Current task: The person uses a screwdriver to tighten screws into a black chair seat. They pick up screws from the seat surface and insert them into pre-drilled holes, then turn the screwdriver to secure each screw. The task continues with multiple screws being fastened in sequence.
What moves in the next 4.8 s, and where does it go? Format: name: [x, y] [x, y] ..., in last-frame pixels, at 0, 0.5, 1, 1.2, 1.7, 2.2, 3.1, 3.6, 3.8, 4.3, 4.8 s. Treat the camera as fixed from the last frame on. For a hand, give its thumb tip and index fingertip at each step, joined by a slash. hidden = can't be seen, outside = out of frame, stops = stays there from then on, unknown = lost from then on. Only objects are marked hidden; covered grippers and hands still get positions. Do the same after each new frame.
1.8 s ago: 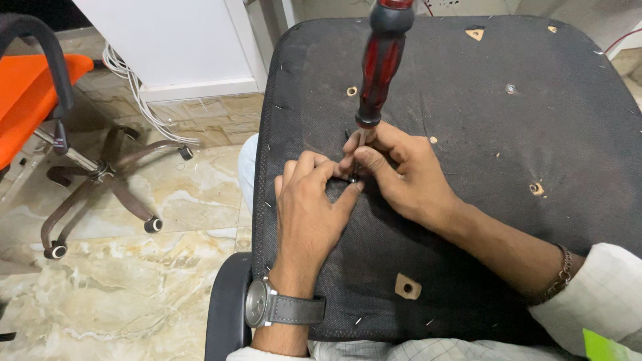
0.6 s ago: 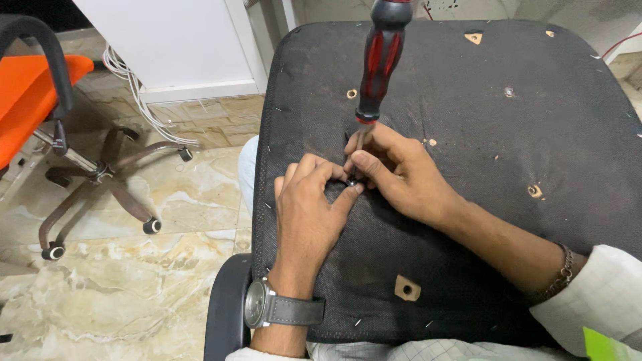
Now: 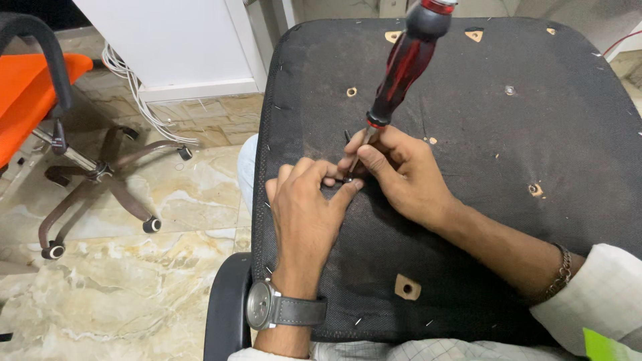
red and black screwdriver: [390, 94] [397, 93] [391, 87] [392, 87] [387, 87] [386, 86] [387, 88] [399, 81] [395, 84] [390, 87] [400, 91]
left hand: [359, 184]/[338, 178] [362, 188]/[346, 178] [364, 190]/[349, 179] [364, 190]/[350, 178] [365, 192]/[349, 178] [362, 189]/[345, 177] [360, 190]/[349, 181] stops
right hand: [362, 151]/[351, 150] [365, 148]/[359, 151] [364, 145]/[360, 148] [365, 143]/[362, 149] [362, 150]/[361, 152] [360, 147]/[359, 150] [369, 147]/[358, 145] [372, 143]/[368, 137] [370, 148]/[364, 141] [373, 151]/[360, 144] [368, 155]/[366, 143]

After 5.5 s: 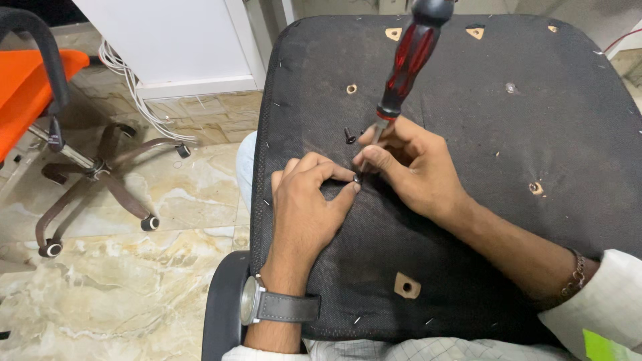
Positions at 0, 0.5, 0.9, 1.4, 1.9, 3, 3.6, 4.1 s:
red and black screwdriver: [398, 86] [394, 95] [382, 83] [405, 88] [399, 86] [383, 93] [375, 84] [385, 95]
right hand: [370, 152]/[365, 143] [366, 159]/[366, 148] [363, 150]/[355, 146] [373, 153]/[367, 147] [373, 149]/[358, 148] [356, 156]/[363, 155] [362, 156]/[354, 150] [359, 162]/[355, 156]

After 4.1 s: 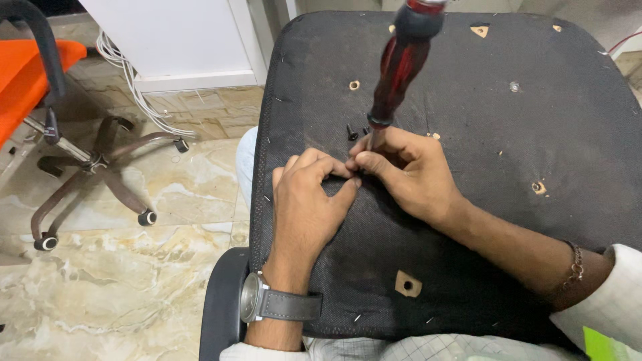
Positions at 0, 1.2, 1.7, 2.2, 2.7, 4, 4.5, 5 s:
red and black screwdriver: [389, 90] [412, 86] [403, 83] [405, 83] [409, 83] [408, 86] [411, 86] [421, 88]
right hand: [362, 158]/[358, 152] [379, 140]/[370, 136] [378, 146]/[368, 141] [382, 141]/[370, 134] [379, 143]/[372, 134] [378, 147]/[368, 139] [374, 148]/[369, 140] [376, 147]/[375, 140]

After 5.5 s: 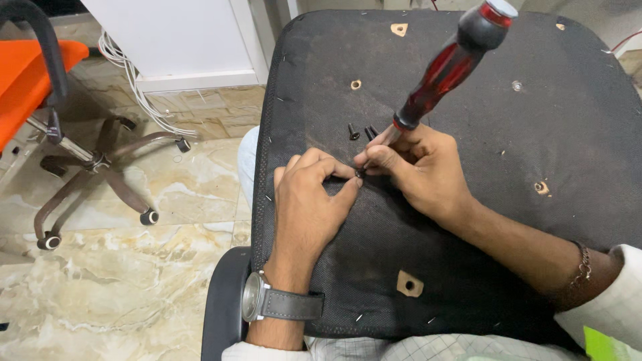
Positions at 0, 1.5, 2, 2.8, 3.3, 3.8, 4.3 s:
red and black screwdriver: [425, 95] [414, 87] [411, 89] [415, 86] [404, 90] [405, 84] [408, 85]

